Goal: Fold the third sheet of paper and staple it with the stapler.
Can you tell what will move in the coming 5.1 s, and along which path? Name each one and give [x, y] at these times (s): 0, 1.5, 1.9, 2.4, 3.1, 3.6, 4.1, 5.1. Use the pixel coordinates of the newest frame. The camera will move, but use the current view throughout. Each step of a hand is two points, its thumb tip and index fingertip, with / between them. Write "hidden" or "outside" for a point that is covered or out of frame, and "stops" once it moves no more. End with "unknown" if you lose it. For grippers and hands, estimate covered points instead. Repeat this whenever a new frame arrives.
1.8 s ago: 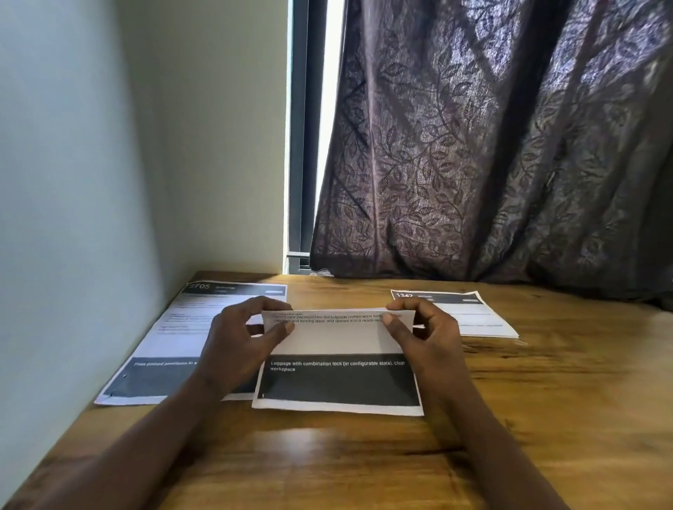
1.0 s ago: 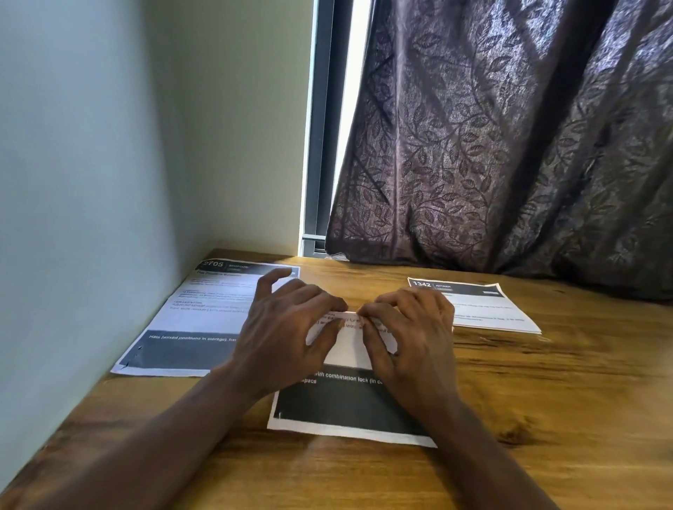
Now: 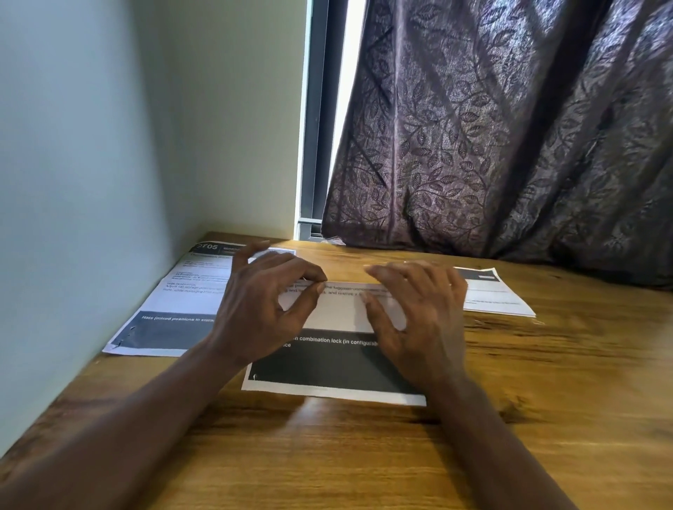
printed paper sheet numbered 2731: [339, 343] [356, 306] [422, 339] [442, 357] [437, 365] [438, 370] [431, 376] [429, 376]
small metal stapler with blue tip: hidden [322, 373] [322, 373] [322, 373] [334, 307] [335, 313] [336, 328] [325, 342]
left hand: [320, 288]/[320, 280] [312, 296]/[306, 244] [372, 349]/[374, 263] [363, 332]/[356, 289] [329, 290]/[341, 277] [335, 307]/[331, 297] [350, 323]/[353, 308] [343, 347]/[331, 337]
right hand: [369, 293]/[374, 269] [410, 281]/[415, 242] [390, 282]/[396, 253] [395, 288]/[401, 285] [394, 293]/[393, 296] [386, 297]/[385, 301] [376, 301]/[374, 300] [364, 311]/[363, 303]

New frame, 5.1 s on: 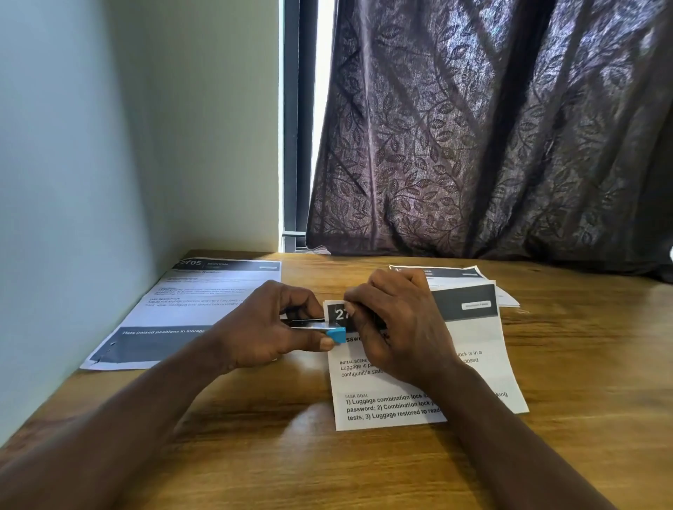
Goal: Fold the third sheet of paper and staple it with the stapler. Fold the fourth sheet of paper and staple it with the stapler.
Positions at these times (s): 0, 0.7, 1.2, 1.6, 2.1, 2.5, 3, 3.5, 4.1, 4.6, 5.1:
printed paper sheet numbered 2731: [421, 358] [423, 359] [426, 340] [416, 235] [443, 282] [448, 286] [453, 286] stops
printed paper sheet numbered 2705: [198, 307] [198, 307] [198, 307] [198, 307] [198, 307] [198, 307] [198, 307] [198, 307] [198, 307] [232, 307] [236, 301]
small metal stapler with blue tip: [314, 330] [292, 327] stops
left hand: [334, 342]/[321, 334] [312, 332]/[300, 311] [361, 330]/[365, 329] [373, 241]/[375, 243] [416, 273]/[406, 274] [434, 285]/[405, 277] [440, 304]/[413, 273] [268, 283]/[237, 265] [247, 295]/[215, 280] [213, 281]/[195, 270] [192, 269]/[185, 260]
right hand: [353, 304]/[351, 297] [362, 296]/[361, 297] [399, 273]/[400, 265] [509, 321]/[525, 299] [506, 327]/[510, 323] [503, 328]/[508, 322] [501, 327]/[505, 320] [400, 317]/[396, 295] [266, 284]/[278, 264] [269, 294]/[286, 282] [275, 292]/[287, 280]

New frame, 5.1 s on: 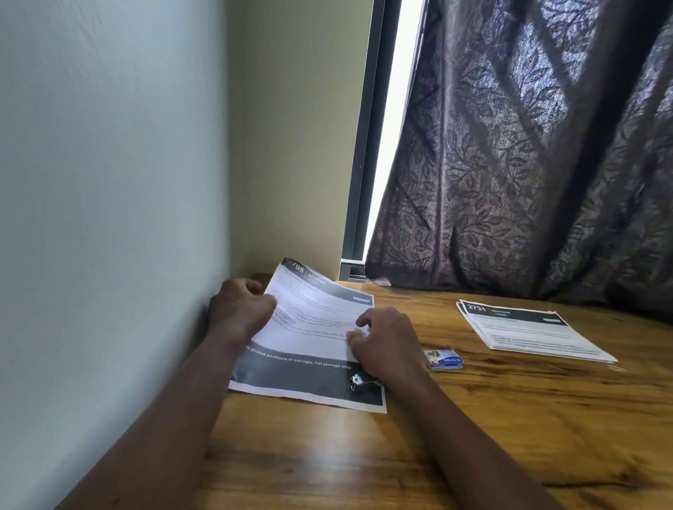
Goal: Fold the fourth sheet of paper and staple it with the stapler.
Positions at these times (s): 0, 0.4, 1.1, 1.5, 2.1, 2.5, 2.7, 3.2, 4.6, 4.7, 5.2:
printed paper sheet numbered 2705: [312, 333] [317, 292] [341, 285] [376, 285] [369, 312] [356, 305] [356, 304] [370, 319] [419, 319] [434, 319] [514, 355]
left hand: [271, 297]/[262, 287] [279, 235]/[272, 217] [280, 267]/[278, 244] [335, 291]/[337, 282] [356, 309]/[354, 302] [328, 298]/[323, 295] [324, 296]/[322, 292] [358, 315]/[357, 307] [375, 311]/[375, 309] [398, 315]/[396, 311] [446, 357]/[447, 342]
right hand: [349, 326]/[359, 313] [365, 294]/[387, 258] [388, 275]/[386, 266] [400, 286]/[398, 276] [372, 308]/[373, 301] [406, 304]/[406, 299] [420, 308]/[420, 292] [375, 312]/[373, 305] [452, 293]/[439, 275] [455, 284]/[445, 266] [461, 271]/[459, 278]

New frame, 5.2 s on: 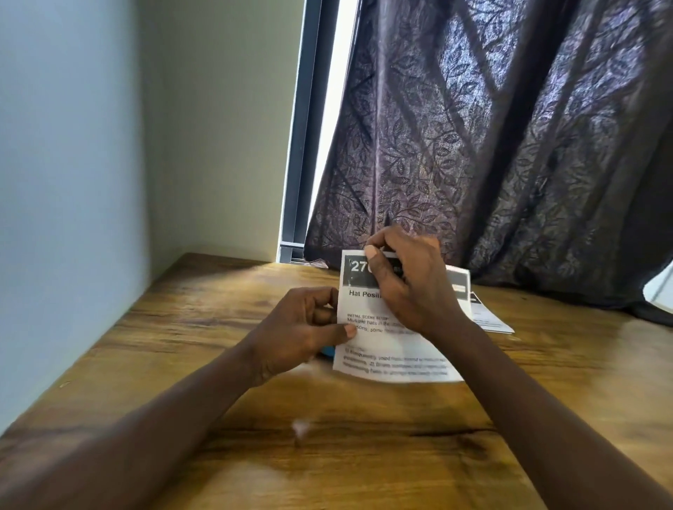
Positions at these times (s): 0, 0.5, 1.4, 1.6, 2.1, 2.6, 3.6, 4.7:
printed paper sheet numbered 2705: [400, 320] [423, 371] [419, 380] [419, 380] [417, 385] [409, 383] [404, 396] [419, 257]
small metal stapler with blue tip: [326, 352] [309, 337] [318, 323] [320, 326] [331, 338] [332, 340] [295, 325] [334, 330]
left hand: [352, 328]/[357, 314] [328, 338]/[319, 307] [335, 329]/[334, 323] [333, 335]/[330, 327] [331, 338]/[336, 325] [337, 338]/[337, 334] [294, 325]/[302, 309] [351, 245]/[352, 252]
right hand: [370, 248]/[369, 254] [379, 304]/[377, 310] [361, 320]/[363, 322] [365, 319]/[363, 320] [357, 322]/[352, 323] [344, 338]/[345, 320] [358, 331]/[357, 322] [436, 328]/[449, 323]

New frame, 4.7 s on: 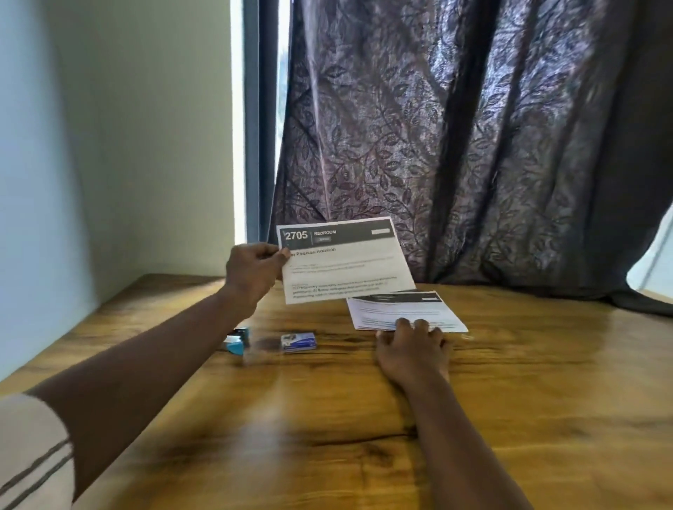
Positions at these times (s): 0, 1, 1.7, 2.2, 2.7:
printed paper sheet numbered 2705: [345, 260] [402, 307] stops
small metal stapler with blue tip: [233, 341] [233, 341] [233, 341] [212, 336] [337, 333]
small blue box of staples: [298, 342] [298, 342] [298, 342] [311, 342] [478, 348]
left hand: [286, 253]/[286, 259] [361, 296]/[346, 295] [271, 323]/[271, 309] [222, 344]/[231, 327] [355, 342]/[346, 307]
right hand: [379, 330]/[399, 325] [381, 330]/[415, 312] [294, 329]/[303, 296] [298, 347]/[296, 312] [468, 349]/[484, 334]

